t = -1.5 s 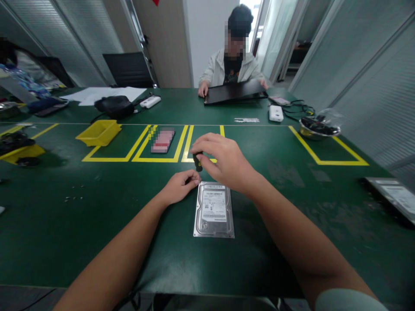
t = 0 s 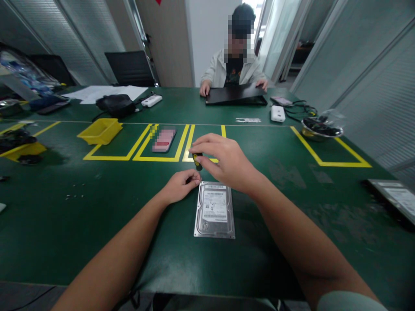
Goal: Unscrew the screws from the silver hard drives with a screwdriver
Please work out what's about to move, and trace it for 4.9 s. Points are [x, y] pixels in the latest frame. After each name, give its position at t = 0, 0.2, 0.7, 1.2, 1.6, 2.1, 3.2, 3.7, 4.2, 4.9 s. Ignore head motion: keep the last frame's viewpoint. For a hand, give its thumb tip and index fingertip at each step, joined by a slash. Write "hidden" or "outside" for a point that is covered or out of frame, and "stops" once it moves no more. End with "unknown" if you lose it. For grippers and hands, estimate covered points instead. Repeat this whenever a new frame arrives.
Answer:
right hand: [200, 157]/[190, 155] [197, 158]/[194, 156] [203, 156]/[191, 156] [206, 155]/[191, 153] [199, 156]/[192, 150] [196, 153]/[190, 149] [207, 155]/[188, 155] [201, 154]/[189, 152] [187, 155]/[194, 150] [185, 155]/[198, 147]

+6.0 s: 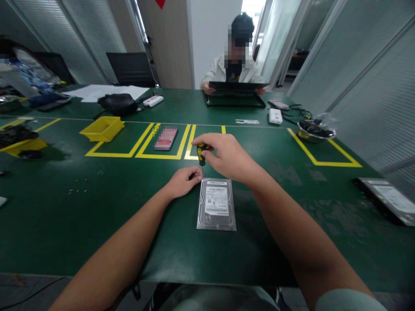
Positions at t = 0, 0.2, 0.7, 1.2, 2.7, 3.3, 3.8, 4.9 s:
black and yellow screwdriver: [202, 157] [201, 157] [202, 157] [202, 156] [199, 150] [225, 175] [268, 190] [253, 181]
right hand: [207, 151]/[191, 144] [210, 152]/[192, 149] [206, 152]/[192, 147] [194, 152]/[199, 146] [191, 144]/[206, 146] [214, 171]/[233, 177] [252, 189]/[265, 187] [249, 185]/[257, 185]

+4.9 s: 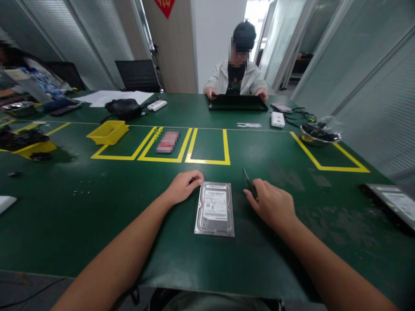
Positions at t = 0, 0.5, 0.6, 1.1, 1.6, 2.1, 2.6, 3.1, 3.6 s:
left hand: [203, 181]/[202, 184] [204, 186]/[204, 178] [209, 193]/[207, 177] [216, 198]/[211, 179] [215, 197]/[211, 179] [214, 193]/[211, 177] [208, 188]/[207, 175] [166, 192]/[164, 185] [120, 185]/[114, 182]
right hand: [248, 190]/[256, 190] [246, 192]/[250, 186] [245, 191]/[249, 186] [245, 190]/[251, 185] [220, 243]/[214, 214] [219, 236]/[213, 211] stops

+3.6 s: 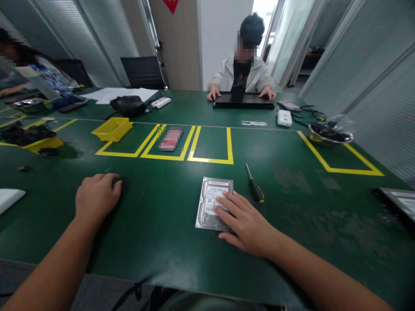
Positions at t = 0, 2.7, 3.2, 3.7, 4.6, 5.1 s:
small silver screw: hidden hidden [171, 174] [222, 175] [227, 177] [228, 177]
left hand: [122, 182]/[116, 178] [104, 186]/[100, 188] [169, 175]/[171, 176] [220, 174]/[221, 172] [227, 177]/[225, 178] [224, 178]/[227, 179]

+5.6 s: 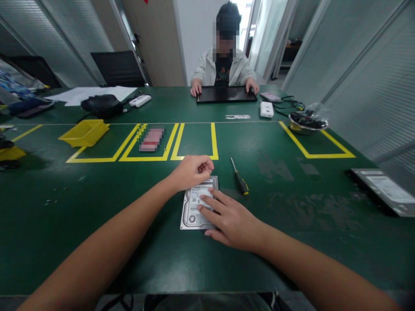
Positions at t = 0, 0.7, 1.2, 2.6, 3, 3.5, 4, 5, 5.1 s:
black and yellow screwdriver: [240, 180] [240, 180] [240, 180] [240, 180] [240, 180] [232, 174] [245, 158] [215, 146] [214, 146]
left hand: [208, 172]/[212, 172] [213, 174]/[218, 176] [214, 175]/[218, 176] [216, 179]/[216, 174] [209, 181]/[207, 175] [209, 185]/[209, 186] [208, 185]/[207, 187] [208, 186]/[208, 184] [208, 186]/[210, 183]
right hand: [207, 235]/[199, 209] [208, 235]/[199, 209] [208, 235]/[199, 209] [207, 236]/[199, 209] [218, 204]/[218, 193] [235, 185]/[236, 179] [237, 163]/[237, 153] [212, 143]/[216, 142] [211, 144]/[215, 143]

